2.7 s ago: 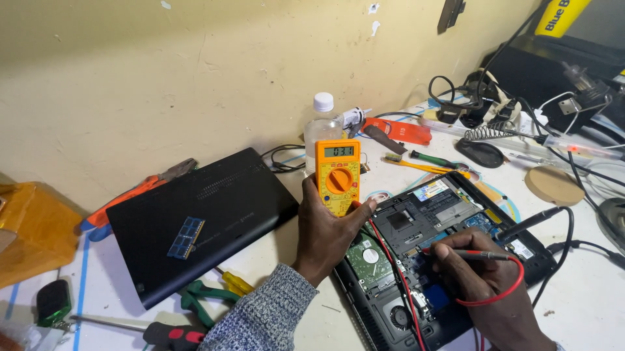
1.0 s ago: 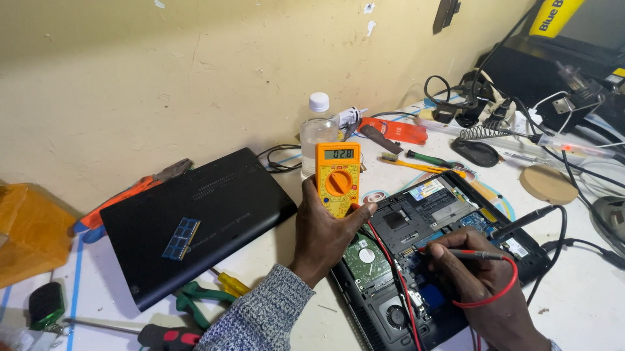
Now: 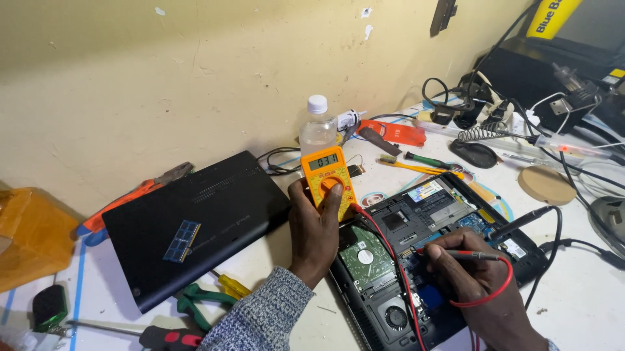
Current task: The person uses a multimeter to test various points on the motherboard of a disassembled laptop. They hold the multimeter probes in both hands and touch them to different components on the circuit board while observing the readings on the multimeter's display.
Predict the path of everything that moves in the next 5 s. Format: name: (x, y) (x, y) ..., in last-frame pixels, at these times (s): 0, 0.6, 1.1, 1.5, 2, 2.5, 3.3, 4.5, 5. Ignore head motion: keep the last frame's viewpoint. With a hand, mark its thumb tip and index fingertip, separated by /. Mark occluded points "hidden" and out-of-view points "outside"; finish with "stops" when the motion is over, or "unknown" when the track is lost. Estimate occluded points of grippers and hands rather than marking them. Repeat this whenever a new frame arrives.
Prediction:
yellow-orange digital multimeter: (330, 185) (343, 180) (346, 177) (374, 162) (373, 164) (373, 163) (370, 164) stops
red-and-grey multimeter probe with red lead: (459, 253) (458, 254) (460, 254) (457, 254) (455, 257) (457, 255) (456, 255) (388, 284) (477, 258)
left hand: (338, 187)/(320, 181) (342, 184)/(336, 189) (344, 183)/(337, 190) (372, 168)/(363, 170) (376, 182)/(365, 169) (375, 184)/(364, 170) (370, 188)/(362, 165) (381, 197)/(374, 181) (397, 232)/(370, 183)
right hand: (432, 247)/(429, 258) (431, 248)/(427, 258) (431, 247)/(430, 259) (430, 246)/(428, 261) (430, 250)/(426, 259) (430, 247)/(426, 258) (430, 248)/(427, 257) (372, 296)/(370, 286) (446, 250)/(438, 252)

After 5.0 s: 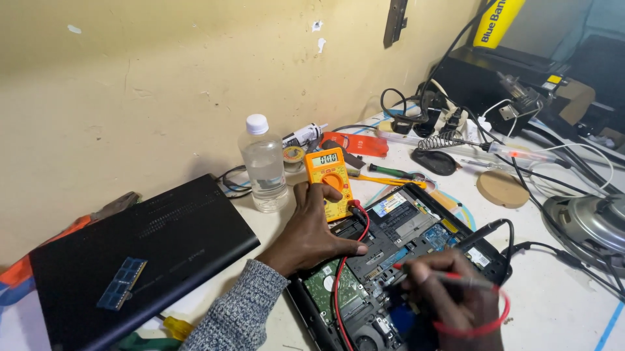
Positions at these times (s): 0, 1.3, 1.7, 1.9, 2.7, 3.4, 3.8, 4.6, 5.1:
red-and-grey multimeter probe with red lead: (445, 276) (430, 265) stops
left hand: (365, 251)/(335, 200) (354, 233)/(348, 213) stops
right hand: (414, 270)/(407, 271) (402, 258)/(399, 270) stops

